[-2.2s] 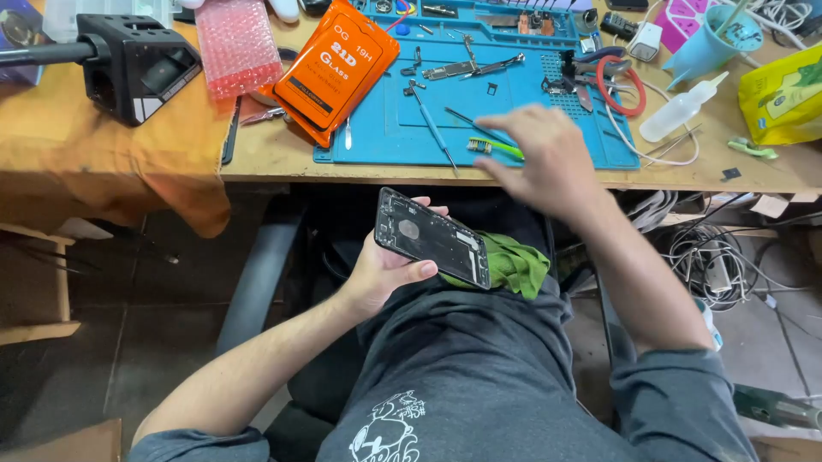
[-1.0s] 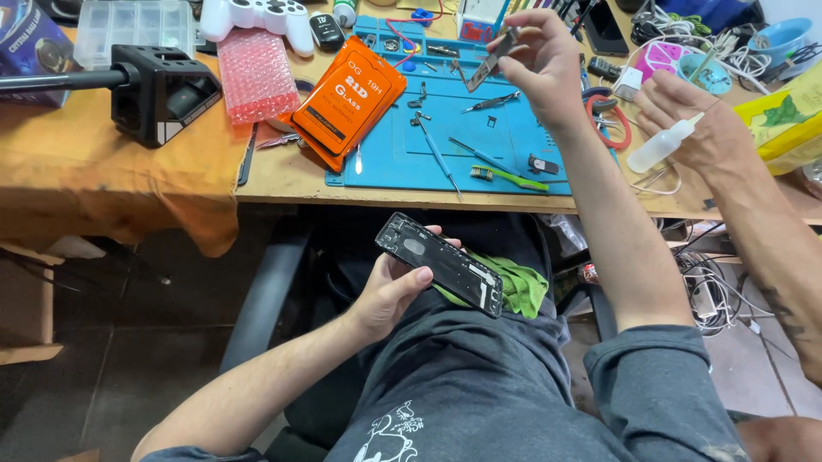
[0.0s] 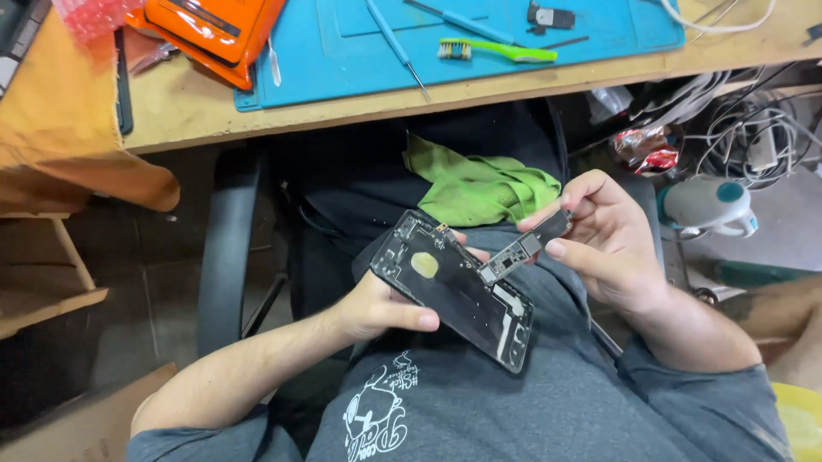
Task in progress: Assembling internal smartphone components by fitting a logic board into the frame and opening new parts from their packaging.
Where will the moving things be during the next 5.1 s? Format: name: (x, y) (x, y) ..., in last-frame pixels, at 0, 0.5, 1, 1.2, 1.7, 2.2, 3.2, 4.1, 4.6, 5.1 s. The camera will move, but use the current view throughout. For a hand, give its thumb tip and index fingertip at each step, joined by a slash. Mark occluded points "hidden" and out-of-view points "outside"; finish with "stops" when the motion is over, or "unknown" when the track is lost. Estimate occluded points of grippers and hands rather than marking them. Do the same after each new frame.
black smartphone housing: (452, 293) (445, 360) (444, 370) (443, 370) (444, 378) (442, 379) (443, 379) (455, 376) stops
L-shaped logic board: (516, 252) (521, 280) (523, 293) (523, 297) (528, 306) (528, 312) (527, 309) (538, 301) stops
left hand: (447, 332)/(470, 237) (423, 410)/(474, 277) (419, 427)/(469, 290) (417, 421)/(471, 284) (410, 428)/(476, 297) (409, 421)/(479, 303) (412, 431)/(486, 337) (406, 439)/(465, 302) (410, 446)/(469, 309) (412, 448)/(472, 313)
right hand: (546, 251)/(567, 208) (556, 272)/(579, 233) (557, 282)/(574, 241) (558, 286)/(575, 245) (563, 293)/(578, 253) (564, 299)/(579, 257) (562, 300)/(577, 256) (570, 292)/(584, 249) stops

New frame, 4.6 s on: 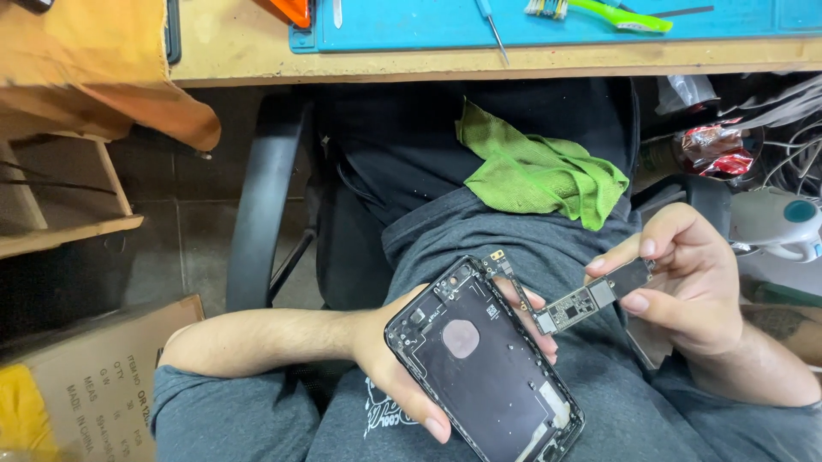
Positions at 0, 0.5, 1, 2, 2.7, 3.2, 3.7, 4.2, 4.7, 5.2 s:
black smartphone housing: (485, 367) (487, 367) (485, 335) (480, 197) stops
L-shaped logic board: (582, 300) (584, 299) (596, 281) (526, 246) (489, 279) (482, 301) (473, 287) (480, 307) stops
green toothbrush: (601, 12) (601, 12) (601, 12) (601, 12) (604, 5) (604, 77) (605, 150) (561, 282) (557, 276) (547, 278)
left hand: (437, 440)/(522, 308) (439, 444)/(524, 312) (450, 386)/(518, 259) (510, 287)/(506, 209) (490, 255)/(514, 249) (501, 307)/(510, 299) (498, 297)/(512, 285) (506, 319)/(520, 324) (506, 325)/(518, 333) (504, 321)/(518, 330)
right hand: (625, 299)/(653, 255) (624, 297)/(652, 257) (640, 281)/(673, 241) (560, 262)/(591, 230) (607, 37)/(623, 25) unknown

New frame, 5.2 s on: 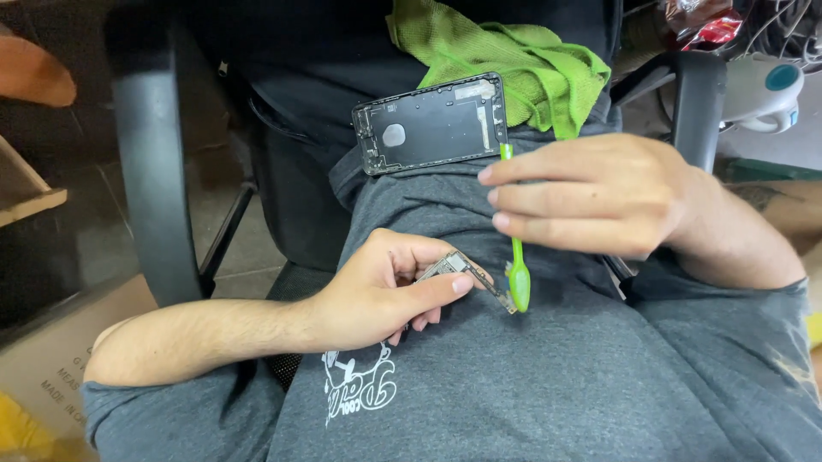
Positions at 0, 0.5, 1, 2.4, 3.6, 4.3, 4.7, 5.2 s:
L-shaped logic board: (443, 267) (443, 265) (441, 265) (439, 262) (401, 177) (448, 164) (460, 176) (490, 272)
green toothbrush: (515, 239) (525, 243) (519, 241) (532, 166) hidden hidden hidden hidden
left hand: (471, 282)/(489, 285) (470, 279)/(490, 280) (469, 279)/(489, 278) (468, 274)/(486, 278) (389, 189)/(419, 136) (421, 189)/(429, 160) (456, 224)/(450, 172) (438, 229)/(430, 185)
right hand: (520, 224)/(507, 219) (524, 231)/(511, 225) (529, 229)/(508, 218) (539, 159)/(526, 146) outside (454, 168)/(467, 169) (478, 156)/(496, 158) (484, 265)/(506, 256)

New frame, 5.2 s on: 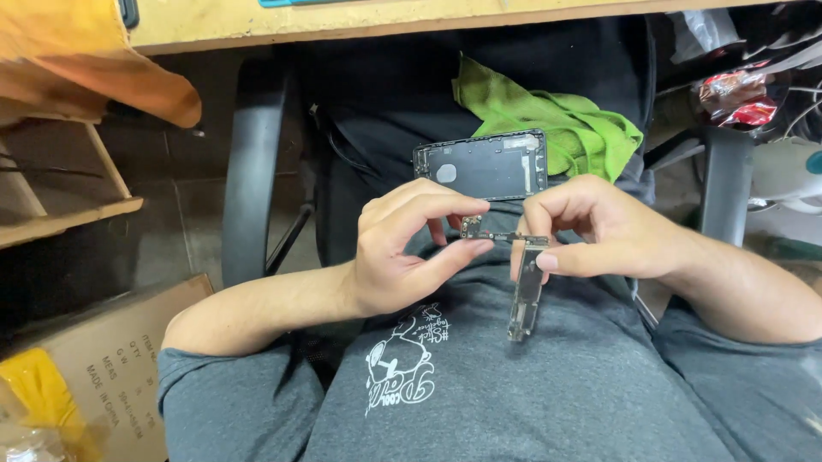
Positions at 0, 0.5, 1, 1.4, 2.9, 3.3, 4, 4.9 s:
black smartphone housing: (480, 167) (480, 167) (480, 167) (480, 167) (480, 167) (480, 167) (484, 169) (517, 170)
L-shaped logic board: (528, 278) (530, 300) (539, 299) (540, 294) (542, 282) (541, 278) (643, 201) (614, 199)
left hand: (487, 237)/(485, 199) (499, 265)/(487, 243) (498, 265)/(481, 245) (495, 258)/(478, 239) (492, 243)/(476, 223) (490, 241)/(472, 224) (440, 215)/(457, 134) (474, 215)/(477, 115)
right hand: (522, 272)/(542, 270) (532, 288)/(562, 282) (539, 284)/(569, 276) (540, 273)/(565, 269) (538, 257)/(547, 259) (536, 251)/(539, 255) (673, 172)/(653, 171) (630, 177)/(619, 181)

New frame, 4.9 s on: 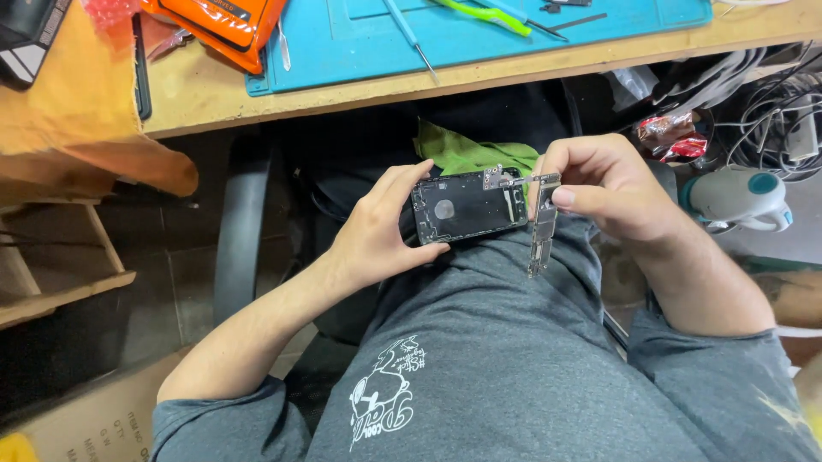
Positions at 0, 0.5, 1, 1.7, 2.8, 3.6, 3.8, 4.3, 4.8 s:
black smartphone housing: (470, 205) (458, 229) (418, 249) (429, 265) stops
L-shaped logic board: (543, 218) (540, 218) (518, 224) (474, 224) (482, 249) (479, 257) (481, 255) (474, 258) (466, 251)
left hand: (441, 248)/(432, 164) (443, 251)/(417, 149) (392, 186)/(452, 191) (448, 250)/(431, 178) (405, 212)/(446, 188) (404, 216)/(441, 186) (400, 212)/(437, 183) (398, 210)/(437, 183) (422, 221)/(435, 183)
right hand: (550, 199)/(547, 204) (546, 198)/(539, 203) (520, 203)/(517, 205) (485, 202)/(482, 203) (484, 229)/(477, 224) (478, 242)/(466, 225) (479, 238)/(464, 207) (474, 239)/(475, 218) (472, 232)/(477, 215)

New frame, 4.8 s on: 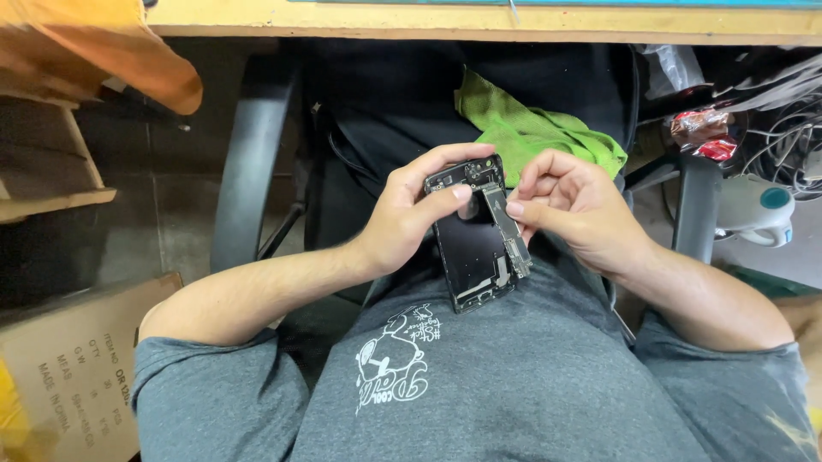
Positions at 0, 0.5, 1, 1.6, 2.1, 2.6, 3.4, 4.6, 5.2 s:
left hand: (469, 187)/(488, 145) (473, 191)/(484, 149) (479, 196)/(489, 155) (476, 196)/(486, 156) (478, 195)/(488, 156) (478, 195)/(487, 156) (479, 196)/(488, 158) (488, 198)/(499, 162) (487, 197)/(500, 161)
right hand: (511, 207)/(518, 188) (509, 218)/(513, 179) (507, 265)/(507, 217) (508, 253)/(508, 230) (503, 257)/(504, 226) (504, 255)/(495, 232) (518, 252)/(497, 240) (530, 234)/(513, 243) (514, 259)/(507, 245)

